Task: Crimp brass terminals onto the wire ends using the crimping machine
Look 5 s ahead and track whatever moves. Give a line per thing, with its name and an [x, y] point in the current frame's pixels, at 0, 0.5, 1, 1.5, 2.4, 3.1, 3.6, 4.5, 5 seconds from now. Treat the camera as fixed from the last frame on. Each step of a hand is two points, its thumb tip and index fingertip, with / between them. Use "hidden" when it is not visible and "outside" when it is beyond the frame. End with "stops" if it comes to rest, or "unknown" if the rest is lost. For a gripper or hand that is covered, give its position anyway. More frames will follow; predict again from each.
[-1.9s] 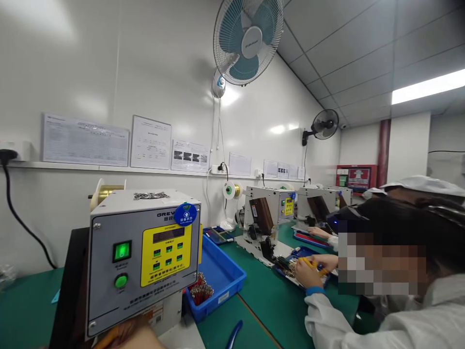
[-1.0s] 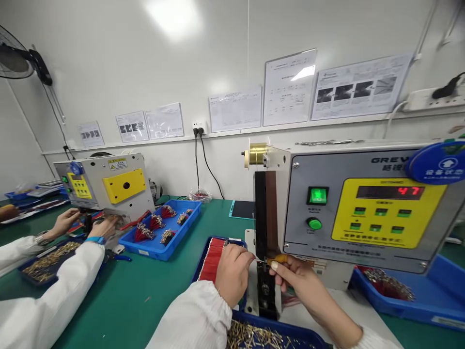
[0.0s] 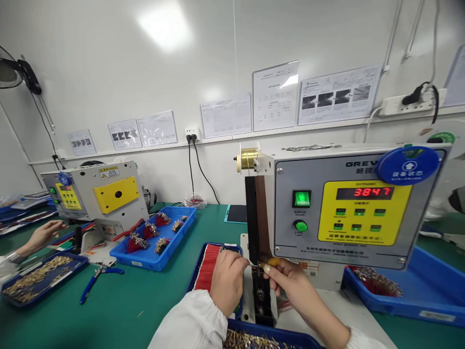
thin insulated wires: [251, 264] [252, 264] [252, 264] [253, 265] [253, 265] [267, 265] [291, 286] hidden hidden
right hand: [263, 263]/[267, 275] [263, 264]/[268, 276] [264, 262]/[267, 272] [264, 264]/[267, 273] [262, 265]/[266, 274] [271, 269]/[283, 283] [303, 283]/[300, 286] unknown

